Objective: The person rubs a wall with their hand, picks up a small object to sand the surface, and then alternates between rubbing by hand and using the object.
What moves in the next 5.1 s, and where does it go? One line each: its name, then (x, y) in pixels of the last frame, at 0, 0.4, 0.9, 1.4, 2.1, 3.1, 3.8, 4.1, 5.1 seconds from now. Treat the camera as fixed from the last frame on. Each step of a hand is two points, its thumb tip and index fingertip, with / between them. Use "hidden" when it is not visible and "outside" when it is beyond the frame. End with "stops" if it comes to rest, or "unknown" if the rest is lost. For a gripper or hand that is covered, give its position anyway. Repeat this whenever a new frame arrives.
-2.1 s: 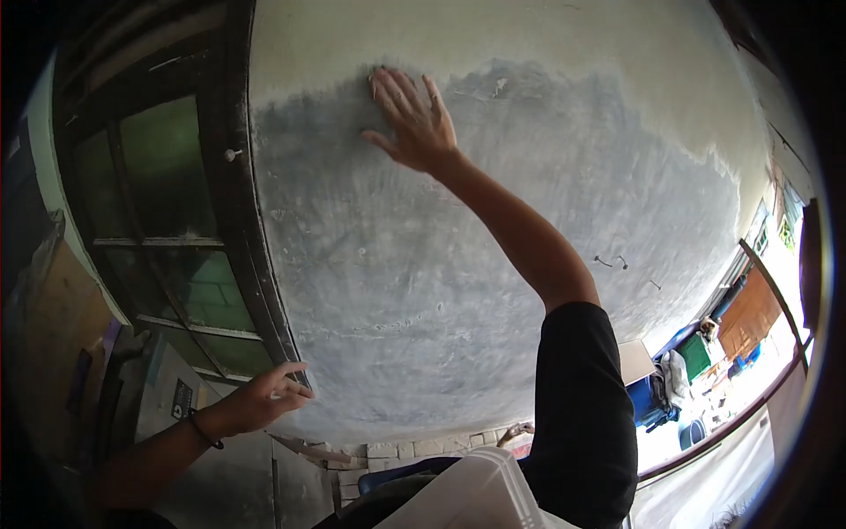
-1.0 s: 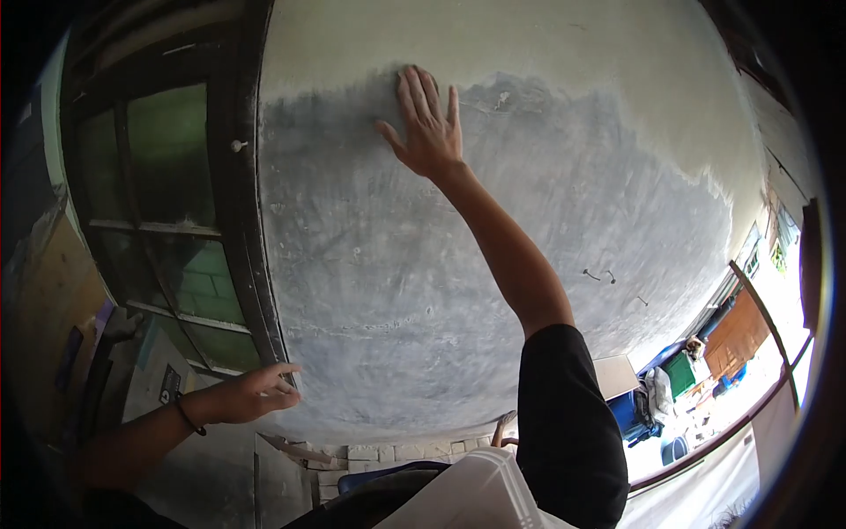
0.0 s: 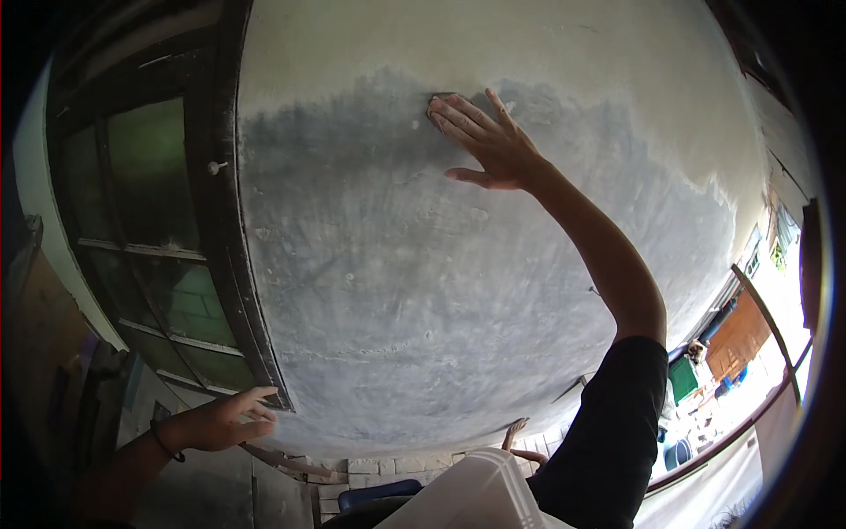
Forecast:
small piece of sandpaper: (440, 104) (326, 52) (439, 113) (333, 56) hidden (423, 97) (336, 48) (356, 60) (344, 104)
left hand: (272, 429)/(271, 392) (278, 448)/(278, 409) (268, 441)/(267, 401) (280, 454)/(282, 413) (272, 449)/(272, 406) (268, 453)/(270, 409) (274, 456)/(276, 414) (269, 455)/(273, 414) (267, 441)/(266, 394)
right hand: (443, 172)/(430, 115) (340, 124)/(321, 64) (440, 185)/(427, 124) (341, 132)/(324, 69) unknown

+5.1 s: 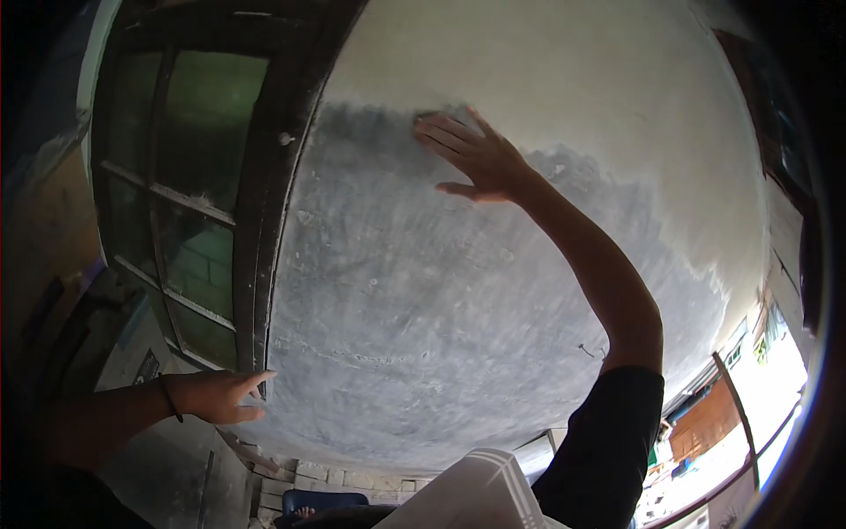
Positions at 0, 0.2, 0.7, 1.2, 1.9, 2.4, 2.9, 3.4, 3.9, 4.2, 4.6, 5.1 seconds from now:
small piece of sandpaper: (427, 124) (339, 107) (384, 107) (461, 123) (386, 96) (433, 114) (339, 87) (412, 106) (337, 83) (370, 89) (384, 99) (321, 83)
right hand: (436, 187)/(419, 135) (351, 167)/(330, 119) (396, 168)/(376, 119) (461, 188)/(451, 133) (391, 157)/(377, 106) (429, 181)/(421, 124) (340, 151)/(330, 95) (404, 174)/(400, 117) (338, 149)/(330, 90) (377, 162)/(362, 101) (382, 169)/(371, 109) (322, 154)/(315, 93)

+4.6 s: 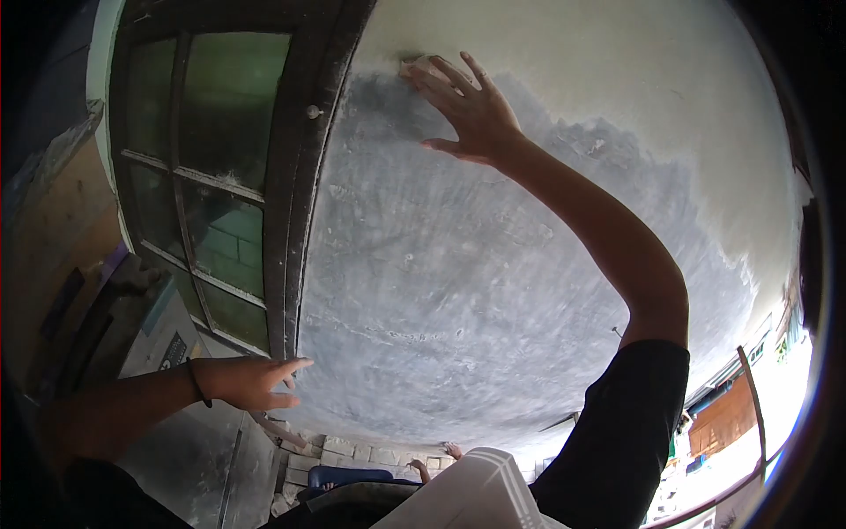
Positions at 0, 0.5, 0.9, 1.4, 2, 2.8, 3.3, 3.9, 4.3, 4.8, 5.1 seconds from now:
small piece of sandpaper: (416, 69) (348, 54) (426, 80) (506, 104) (340, 64) (361, 65) (375, 66) (488, 96) (415, 79) (395, 71) (474, 87)
left hand: (295, 406)/(303, 359) (288, 408)/(297, 360) (281, 398)/(289, 350) (284, 386)/(292, 336) (282, 405)/(297, 359) (283, 399)/(294, 352) (295, 429)/(313, 384) (287, 424)/(303, 379) (294, 427)/(307, 384) (274, 409)/(288, 364) (261, 393)/(277, 349)
right hand: (418, 140)/(403, 79) (353, 126)/(343, 64) (430, 150)/(423, 91) (502, 170)/(499, 112) (350, 134)/(333, 72) unknown

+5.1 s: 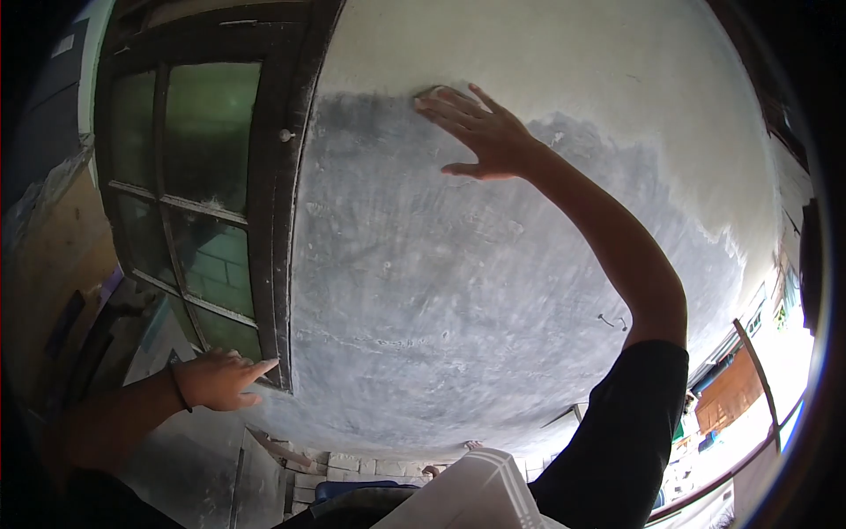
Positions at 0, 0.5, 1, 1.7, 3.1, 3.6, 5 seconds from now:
small piece of sandpaper: (430, 98) (384, 93) (328, 90) (454, 118) (450, 112) (322, 76) (360, 110)
left hand: (256, 402)/(268, 360) (266, 404)/(273, 363) (277, 409)/(272, 367) (271, 396)/(264, 359) (272, 399)/(268, 365) (274, 406)/(262, 375) (280, 398)/(286, 356)
right hand: (442, 170)/(421, 110) (394, 168)/(374, 107) (334, 159)/(321, 100) (454, 189)/(446, 128) (448, 181)/(438, 123) (331, 134)/(314, 86) (375, 180)/(354, 118)

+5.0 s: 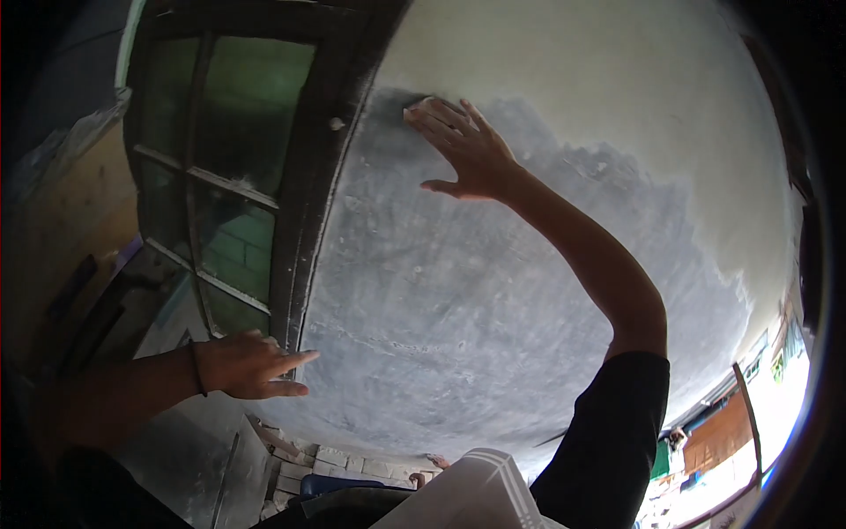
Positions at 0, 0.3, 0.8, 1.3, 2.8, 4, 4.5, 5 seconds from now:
small piece of sandpaper: (419, 111) (364, 83) (474, 138) (541, 147) (523, 121) (502, 107) (420, 92) (434, 96)
left hand: (300, 394)/(309, 351) (302, 398)/(310, 353) (300, 396)/(309, 350) (301, 394)/(311, 348) (300, 406)/(311, 363) (295, 404)/(304, 357) (300, 412)/(311, 367) (295, 403)/(305, 355)
right hand: (424, 184)/(412, 117) (362, 154)/(355, 90) (473, 209)/(469, 149) (534, 212)/(536, 154) (518, 185)/(510, 128) (511, 174)/(496, 118) (423, 157)/(398, 102) (442, 161)/(424, 107)

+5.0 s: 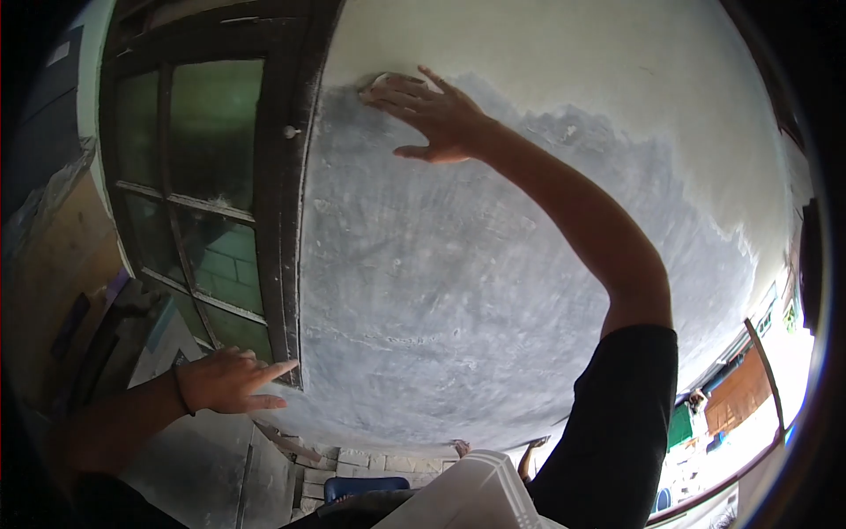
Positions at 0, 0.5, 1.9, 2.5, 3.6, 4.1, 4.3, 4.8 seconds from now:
small piece of sandpaper: (379, 87) (447, 75) (403, 69) (359, 69) (330, 65) (367, 76) (400, 77) (375, 81)
left hand: (282, 407)/(290, 360) (288, 407)/(290, 359) (291, 431)/(294, 373) (288, 436)/(291, 375) (289, 423)/(293, 375) stops
right hand: (398, 150)/(371, 100) (467, 144)/(436, 89) (428, 139)/(393, 85) (382, 132)/(360, 84) (342, 128)/(319, 77) (383, 135)/(367, 85) (414, 134)/(396, 87) (406, 136)/(371, 99)

